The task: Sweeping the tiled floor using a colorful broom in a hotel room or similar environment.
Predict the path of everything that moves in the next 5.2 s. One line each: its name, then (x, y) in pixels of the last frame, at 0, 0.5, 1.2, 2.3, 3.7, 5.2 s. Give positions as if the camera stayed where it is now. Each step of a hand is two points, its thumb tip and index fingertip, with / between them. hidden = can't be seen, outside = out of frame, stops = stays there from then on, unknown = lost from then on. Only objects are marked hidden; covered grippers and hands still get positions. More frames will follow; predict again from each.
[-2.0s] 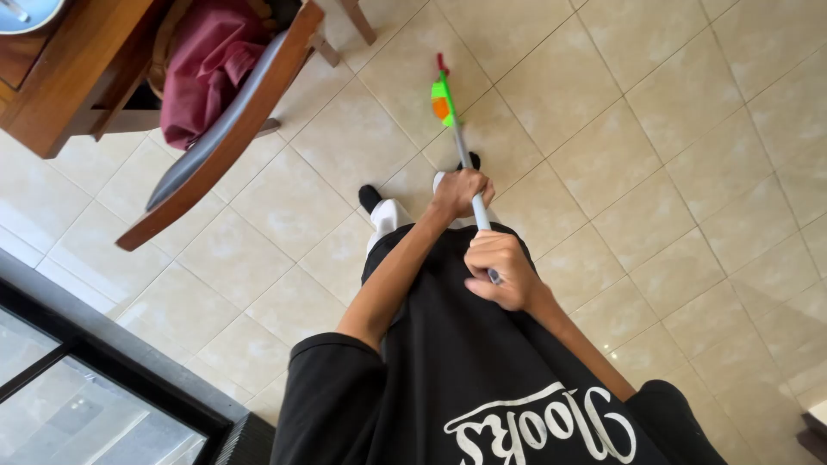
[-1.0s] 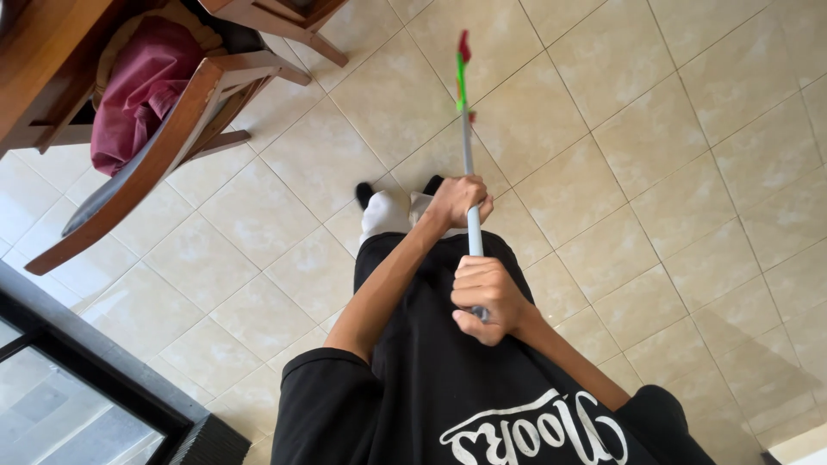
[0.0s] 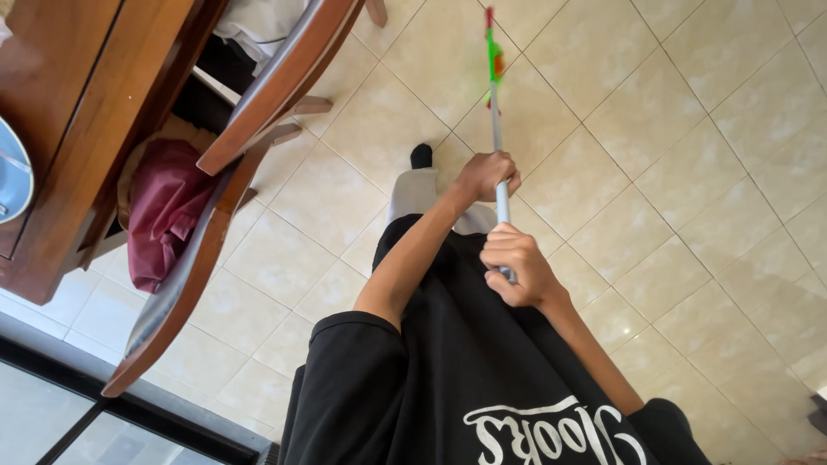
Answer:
colorful broom with grey handle: (498, 133) (385, 100) (456, 122) (631, 116) (540, 104) outside
left hand: (515, 179)/(502, 182) (431, 157)/(435, 155) (495, 190)/(482, 191) (639, 168)/(617, 179) (548, 123)/(538, 137) (787, 39)/(762, 51)
right hand: (492, 279)/(505, 270) (506, 209)/(504, 213) (542, 244)/(542, 247) (785, 252)/(785, 241) (671, 145)/(674, 143) outside

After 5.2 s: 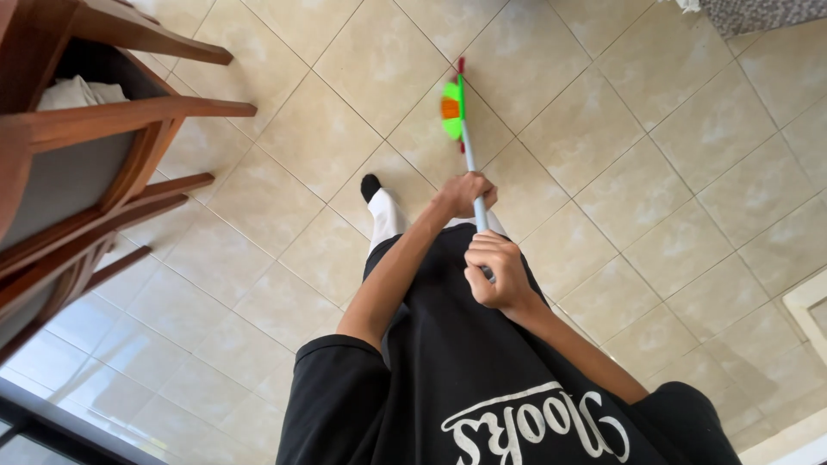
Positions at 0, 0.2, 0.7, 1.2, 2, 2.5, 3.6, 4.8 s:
colorful broom with grey handle: (469, 154) (481, 156) (398, 233) (429, 258) (433, 341) (450, 363) (528, 309) (536, 335)
left hand: (495, 191)/(482, 197) (514, 193)/(501, 202) (448, 225)/(448, 228) (497, 249)/(493, 255) (489, 315)/(487, 313) (498, 326)/(494, 336) (557, 282)/(554, 290) (559, 316)/(554, 323)
right hand: (473, 264)/(486, 268) (513, 284)/(525, 280) (503, 264)/(507, 259) (527, 368)/(533, 355) (524, 419)/(524, 413) (550, 435)/(554, 425) (657, 339)/(659, 335) (629, 401)/(636, 396)

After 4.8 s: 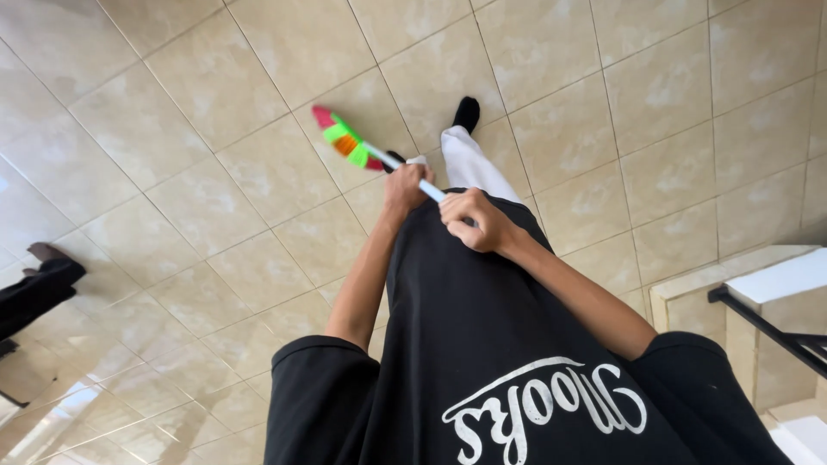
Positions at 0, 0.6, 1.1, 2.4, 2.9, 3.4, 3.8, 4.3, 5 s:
colorful broom with grey handle: (388, 159) (374, 179) (453, 139) (602, 92) (495, 116) (559, 79) (493, 107) (515, 90) outside
left hand: (430, 173)/(423, 182) (442, 185)/(434, 194) (487, 158)/(478, 168) (631, 118)/(611, 137) (541, 119)/(529, 137) (589, 117)/(571, 135) (532, 131)/(516, 149) (541, 119)/(533, 130) (734, 31)/(707, 61)
right hand: (454, 229)/(464, 226) (496, 265)/(501, 252) (508, 250)/(523, 245) (708, 193)/(723, 185) (687, 157)/(676, 147) (635, 211)/(650, 200) (629, 227)/(632, 200) (633, 160)/(641, 146) outside

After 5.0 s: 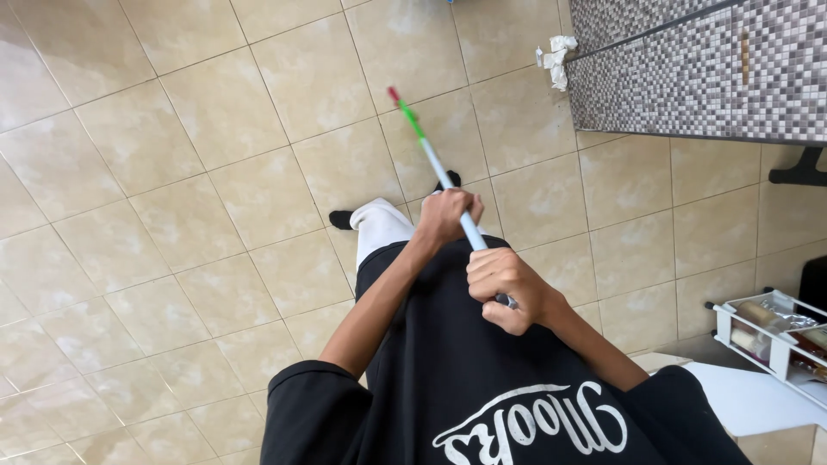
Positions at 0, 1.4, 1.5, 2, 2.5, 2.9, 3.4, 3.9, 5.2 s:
colorful broom with grey handle: (438, 168) (435, 175) (464, 172) (476, 142) (342, 86) (331, 74) (176, 31) outside outside
left hand: (479, 198)/(464, 216) (468, 207)/(462, 210) (483, 210)/(477, 214) (494, 175)/(474, 192) (391, 148)/(392, 148) (386, 149)/(375, 151) (283, 93)/(277, 97) (333, 67)/(334, 70) outside
right hand: (493, 312)/(505, 296) (513, 267)/(525, 256) (510, 279)/(525, 273) (478, 284)/(500, 275) (387, 198)/(398, 194) (272, 176)/(301, 171) (242, 94)/(255, 88) (203, 44)/(222, 48) outside

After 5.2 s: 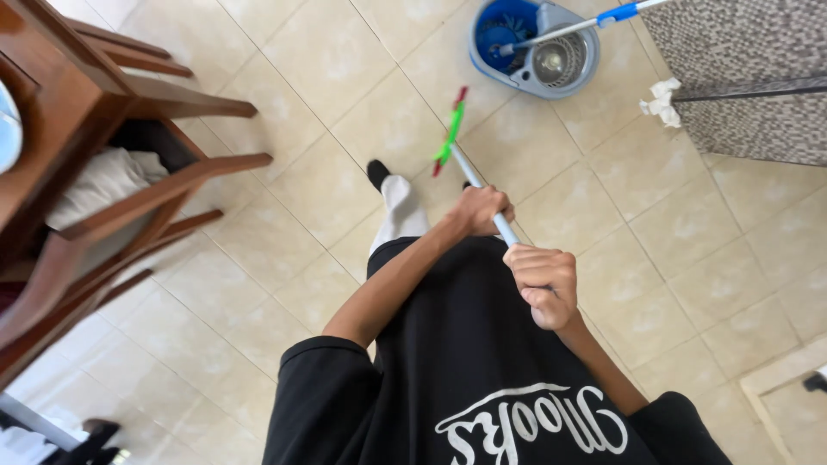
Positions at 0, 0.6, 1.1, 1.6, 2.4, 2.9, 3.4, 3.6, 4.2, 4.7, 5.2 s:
colorful broom with grey handle: (469, 172) (381, 141) (340, 126) (375, 135) (230, 61) outside outside outside outside outside (373, 47)
left hand: (505, 222)/(496, 222) (410, 190)/(410, 190) (399, 177)/(391, 179) (416, 189)/(415, 188) (313, 122)/(317, 117) (353, 79)/(347, 84) (271, 7)/(274, 9) (274, 17)/(277, 18) (278, 1)/(275, 4) (270, 20)/(272, 13) (361, 116)/(352, 115)
right hand: (526, 299)/(534, 289) (386, 220)/(394, 227) (363, 228)/(376, 227) (370, 231)/(382, 234) (289, 129)/(310, 134) (243, 62)/(264, 77) outside outside outside outside (216, 61)/(222, 76)

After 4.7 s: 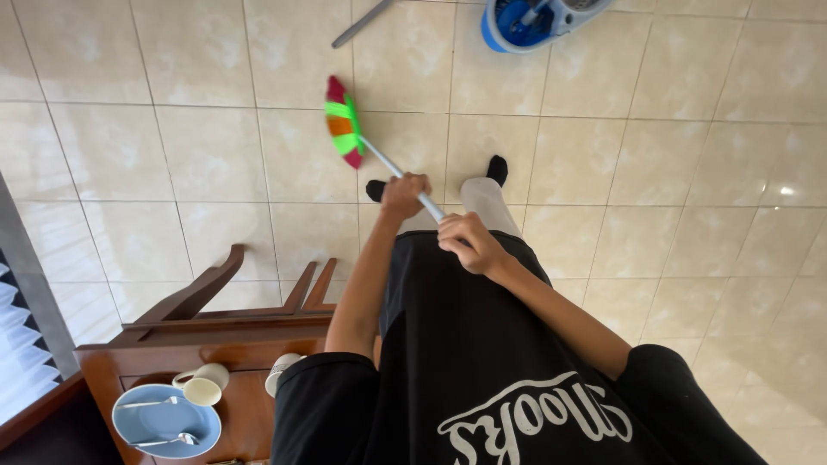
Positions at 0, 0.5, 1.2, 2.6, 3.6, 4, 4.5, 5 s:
colorful broom with grey handle: (386, 163) (580, 156) (531, 185) (567, 267) (725, 251) (670, 239) (757, 172) (707, 197)
left hand: (426, 195)/(423, 190) (568, 196)/(561, 201) (549, 211)/(545, 211) (590, 260)/(585, 260) (712, 259)/(707, 262) (672, 232)/(664, 237) (743, 193)/(739, 195) (707, 198)/(703, 199)
right hand: (442, 248)/(454, 250) (571, 277)/(582, 282) (624, 264)/(644, 265) (677, 374)/(693, 364) (779, 368)/(794, 366) outside outside outside

